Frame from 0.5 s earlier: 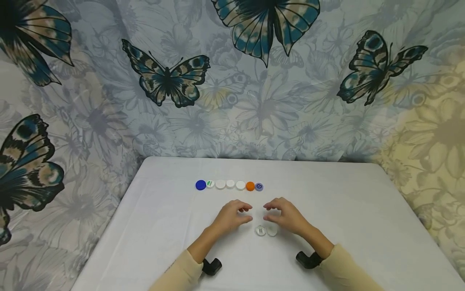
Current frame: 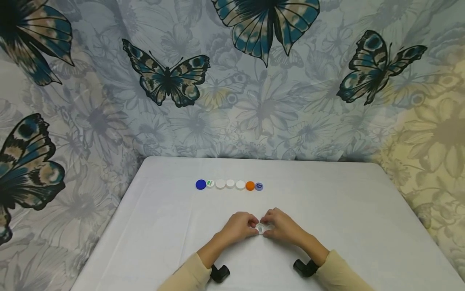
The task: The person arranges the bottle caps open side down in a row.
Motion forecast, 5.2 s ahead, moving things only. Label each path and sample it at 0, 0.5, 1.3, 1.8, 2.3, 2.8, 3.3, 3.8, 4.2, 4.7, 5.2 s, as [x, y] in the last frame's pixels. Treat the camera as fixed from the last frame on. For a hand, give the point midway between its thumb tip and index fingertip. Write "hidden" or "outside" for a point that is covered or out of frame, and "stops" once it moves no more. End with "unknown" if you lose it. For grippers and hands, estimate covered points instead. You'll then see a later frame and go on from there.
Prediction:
white bottle cap with gray logo: [260, 229] [260, 226] [256, 208] [250, 201] [250, 202] [250, 198] [249, 200] [250, 200] [250, 201] [254, 197] [264, 189]
left hand: [265, 230] [265, 228] [260, 208] [255, 201] [254, 200] [254, 199] [254, 200] [255, 202] [255, 202] [260, 199] [270, 190]
right hand: [269, 231] [268, 229] [263, 209] [259, 202] [259, 203] [260, 200] [258, 203] [258, 203] [257, 204] [260, 200] [270, 190]

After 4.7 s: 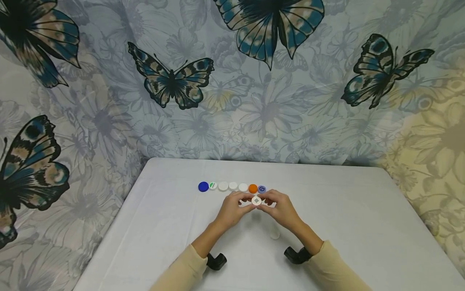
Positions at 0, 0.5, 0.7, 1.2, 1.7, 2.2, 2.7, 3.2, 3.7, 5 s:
white bottle cap with gray logo: [256, 200] [267, 192] [269, 189] stops
white bottle cap with green logo: [275, 234] [275, 234] [275, 234] [275, 234] [275, 234] [275, 234] [274, 233] [271, 229] [258, 210] [250, 198]
left hand: [263, 202] [272, 193] [275, 191] [278, 189] [278, 191] [278, 227] [278, 236] [275, 232] [264, 212] [254, 199]
right hand: [263, 203] [273, 194] [276, 191] [279, 189] [281, 192] [285, 227] [282, 237] [278, 233] [265, 213] [259, 201]

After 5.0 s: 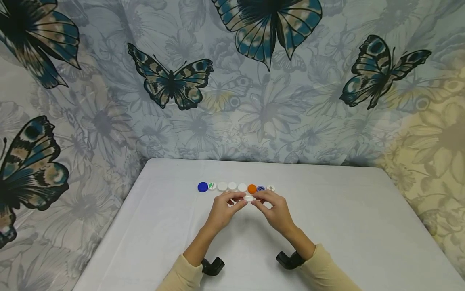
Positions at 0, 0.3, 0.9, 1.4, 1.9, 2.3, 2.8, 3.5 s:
white bottle cap with green logo: [248, 198] [248, 199] [249, 201] [249, 201] [252, 197] [263, 187] [276, 179] [281, 186]
left hand: [253, 199] [253, 199] [254, 203] [255, 203] [259, 199] [270, 190] [282, 182] [287, 188]
right hand: [258, 201] [258, 200] [257, 204] [257, 205] [260, 200] [270, 190] [283, 183] [288, 189]

